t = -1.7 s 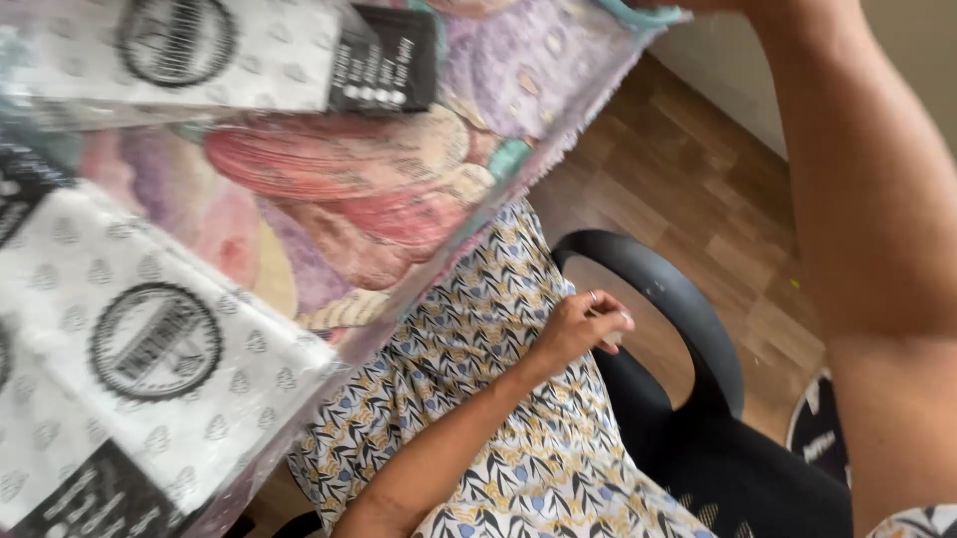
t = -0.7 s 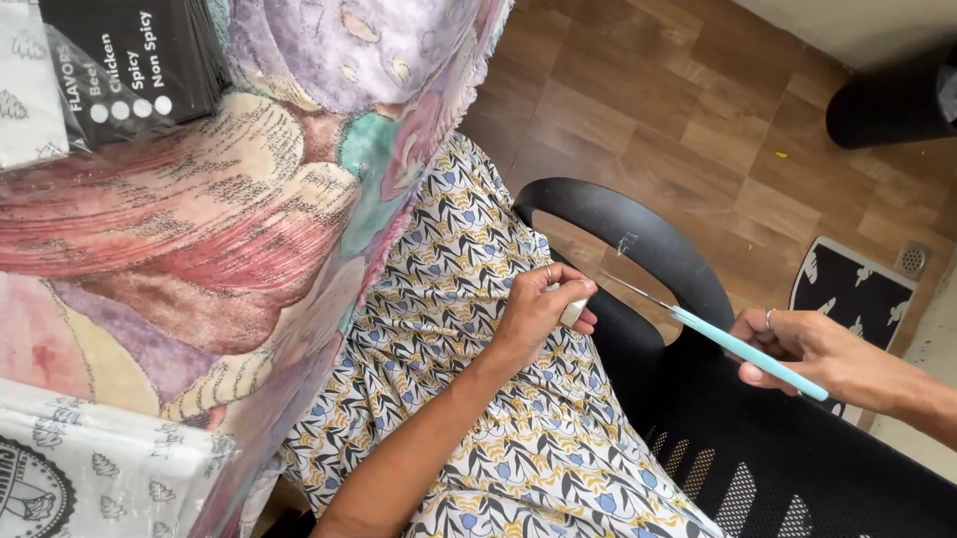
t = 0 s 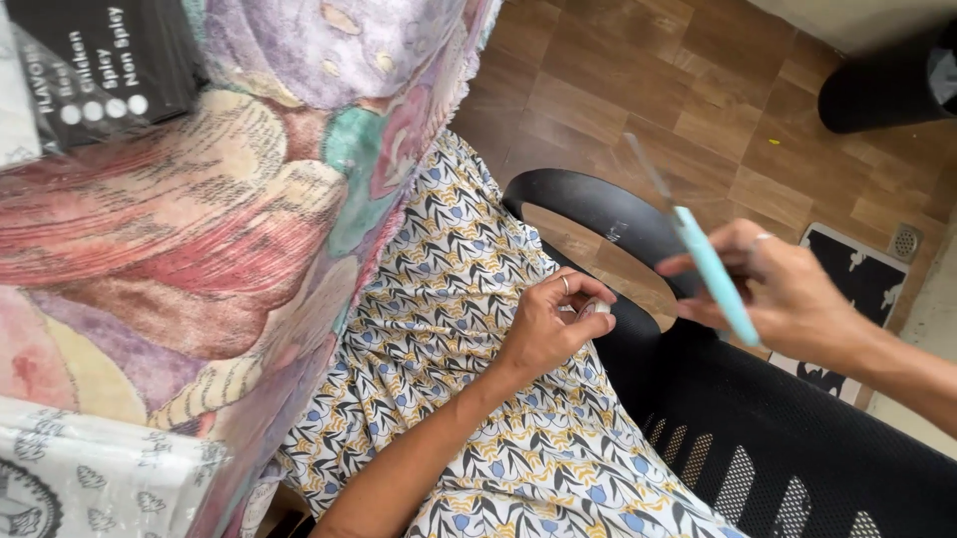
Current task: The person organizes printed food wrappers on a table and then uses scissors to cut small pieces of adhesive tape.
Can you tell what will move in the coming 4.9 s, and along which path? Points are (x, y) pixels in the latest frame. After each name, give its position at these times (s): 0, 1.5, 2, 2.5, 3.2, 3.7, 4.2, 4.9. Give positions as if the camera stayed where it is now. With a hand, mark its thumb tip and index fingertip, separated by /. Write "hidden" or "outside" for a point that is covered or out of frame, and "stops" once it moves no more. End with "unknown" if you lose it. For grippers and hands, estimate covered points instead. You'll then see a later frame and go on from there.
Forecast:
light blue scissors: (698, 247) (722, 219) (722, 327) (735, 286) (681, 214) (687, 179) (756, 336) (746, 327)
small roll of clear tape: (597, 311) (595, 295) (587, 308) (598, 326) (619, 326) (615, 305) (605, 320) (611, 335)
left hand: (610, 317)/(610, 305) (611, 285)/(607, 278) (608, 285)/(602, 283) (622, 312)/(617, 307) (642, 307)/(627, 305) (637, 284)/(618, 287) (623, 299)/(617, 303) (631, 319)/(630, 315)
right hand: (682, 317)/(696, 275) (716, 285)/(744, 267) (738, 363)/(765, 359) (733, 351)/(745, 314) (661, 271)/(702, 245) (669, 234)/(728, 209) (770, 371)/(793, 364) (769, 377)/(775, 350)

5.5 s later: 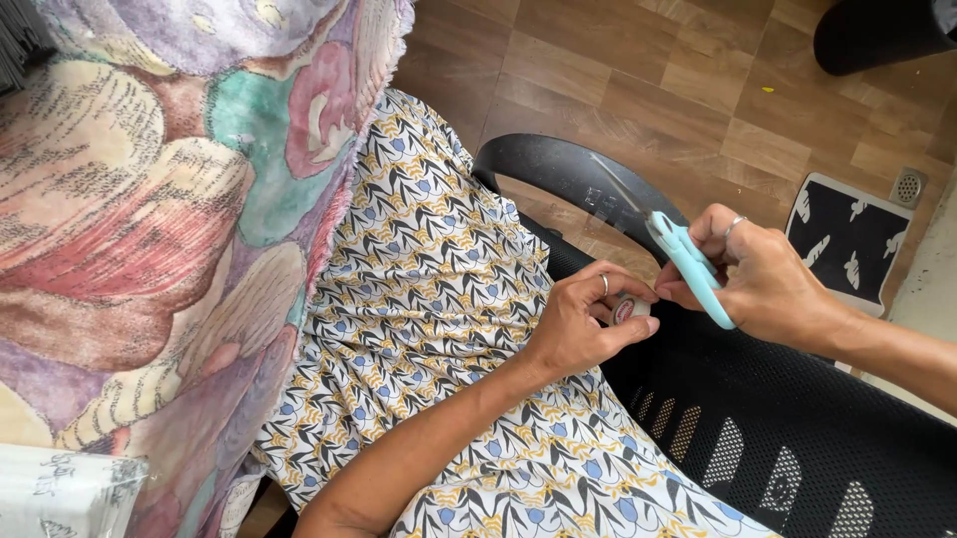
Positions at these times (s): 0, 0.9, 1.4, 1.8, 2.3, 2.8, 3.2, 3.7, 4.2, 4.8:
light blue scissors: (673, 244) (713, 178) (741, 308) (725, 309) (787, 244) (692, 219) (682, 186) (652, 184) (740, 282) (715, 302)
small roll of clear tape: (630, 309) (608, 289) (602, 308) (598, 317) (612, 333) (627, 339) (616, 324) (600, 298) (594, 311) (595, 314)
left hand: (654, 323)/(654, 301) (631, 273)/(623, 257) (619, 285)/(611, 288) (617, 292)/(614, 294) (630, 313)/(629, 313) (652, 336)/(653, 333) (637, 318)/(637, 316) (623, 282)/(615, 282) (611, 282)/(599, 294) (612, 286)/(610, 290)
right hand: (662, 294)/(690, 265) (701, 257)/(740, 216) (759, 345)/(781, 329) (745, 347)/(766, 332) (803, 288)/(772, 282) (679, 287)/(692, 249) (666, 254)/(694, 217) (645, 225)/(689, 186) (758, 324)/(754, 296) (737, 341)/(759, 323)

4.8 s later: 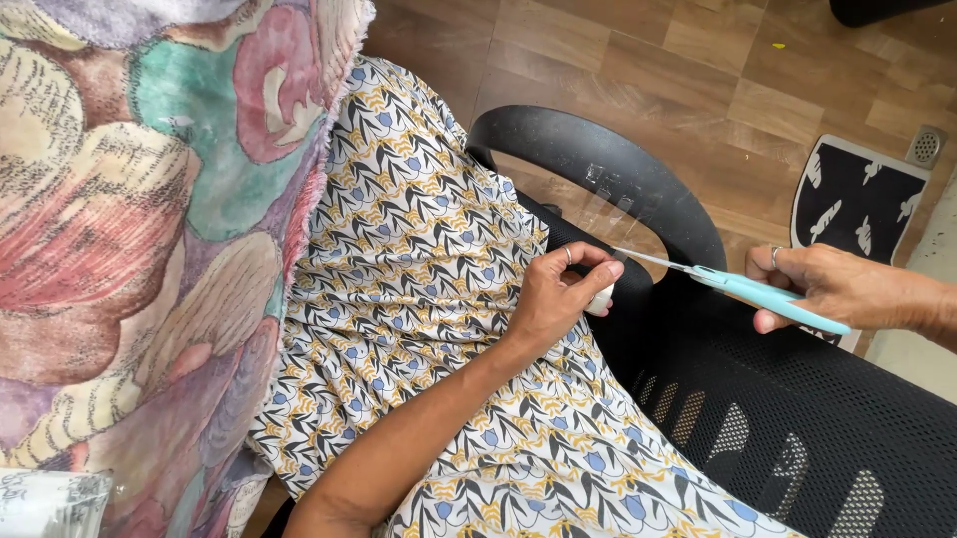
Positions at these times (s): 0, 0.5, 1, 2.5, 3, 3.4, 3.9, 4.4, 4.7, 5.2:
light blue scissors: (730, 282) (725, 217) (700, 192) (780, 297) (690, 219) (671, 204) (583, 80) (552, 108) (615, 59) (666, 279)
small roll of clear tape: (601, 299) (615, 298) (644, 290) (620, 313) (645, 337) (634, 334) (552, 251) (530, 243) (528, 250) (519, 255)
left hand: (620, 269)/(617, 273) (637, 307)/(640, 287) (661, 308)/(652, 270) (632, 300)/(629, 297) (661, 344)/(660, 329) (650, 342)/(648, 324) (562, 227)/(558, 227) (538, 222)/(540, 224) (539, 224)/(543, 219) (531, 232)/(538, 237)
right hand: (752, 324)/(776, 304) (710, 295)/(724, 241) (685, 246)/(729, 210) (808, 331)/(818, 325) (696, 284)/(693, 247) (665, 268)/(673, 233) (593, 157)/(631, 110) (587, 134)/(613, 95) (621, 134)/(678, 93) (677, 319)/(713, 315)

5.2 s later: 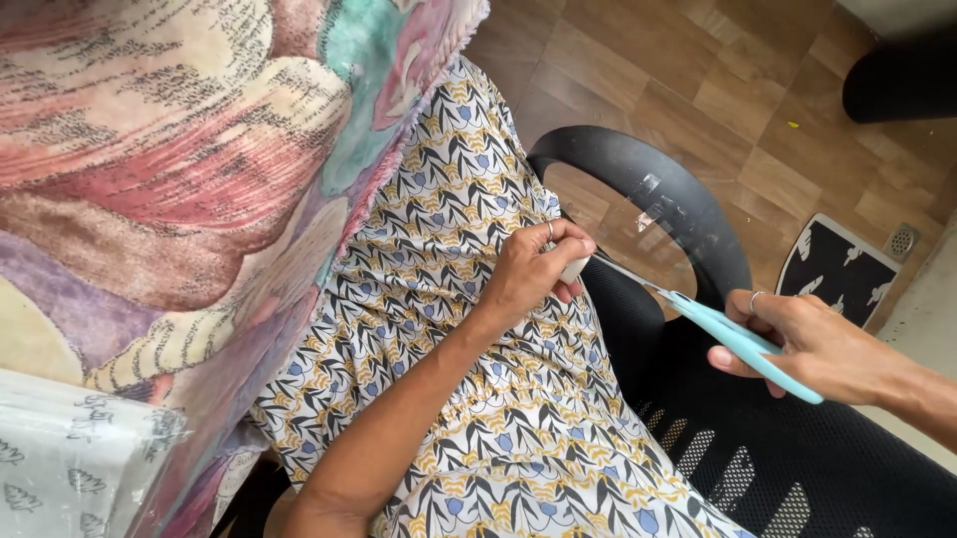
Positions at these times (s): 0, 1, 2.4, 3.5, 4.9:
light blue scissors: (706, 317) (704, 225) (699, 95) (672, 295) (792, 247)
small roll of clear tape: (573, 267) (590, 300) (578, 231) (559, 254) (672, 334)
left hand: (591, 248)/(593, 254) (612, 281)/(611, 279) (596, 218)/(598, 217) (577, 228)/(573, 244) (703, 326)/(670, 335)
right hand: (712, 356)/(746, 359) (668, 298)/(707, 255) (684, 163)/(744, 135) (672, 333)/(713, 345) (748, 289)/(811, 263)

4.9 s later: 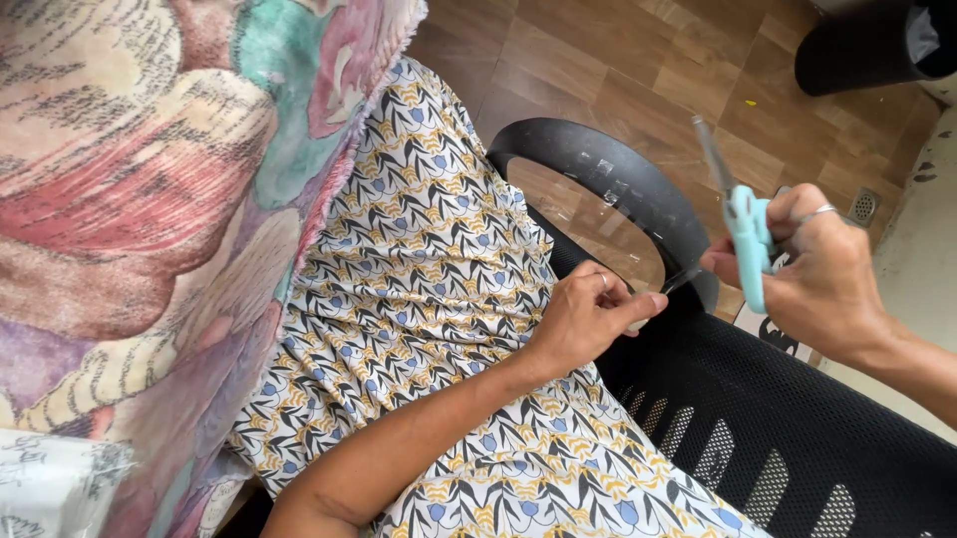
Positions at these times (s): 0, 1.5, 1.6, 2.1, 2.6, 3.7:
light blue scissors: (743, 221) (743, 314) (736, 314) (754, 285) (700, 250) (774, 324)
small roll of clear tape: (637, 317) (618, 309) (620, 310) (643, 314) (671, 318) (648, 305)
left hand: (664, 306)/(636, 318) (640, 289)/(637, 290) (641, 287)/(637, 291) (666, 321)/(665, 307) (686, 337)/(679, 303) (662, 299)/(657, 293)
right hand: (706, 266)/(762, 235) (766, 346)/(781, 351) (760, 345)/(774, 352) (754, 344)/(742, 305) (700, 287)/(705, 270) (802, 359)/(781, 341)

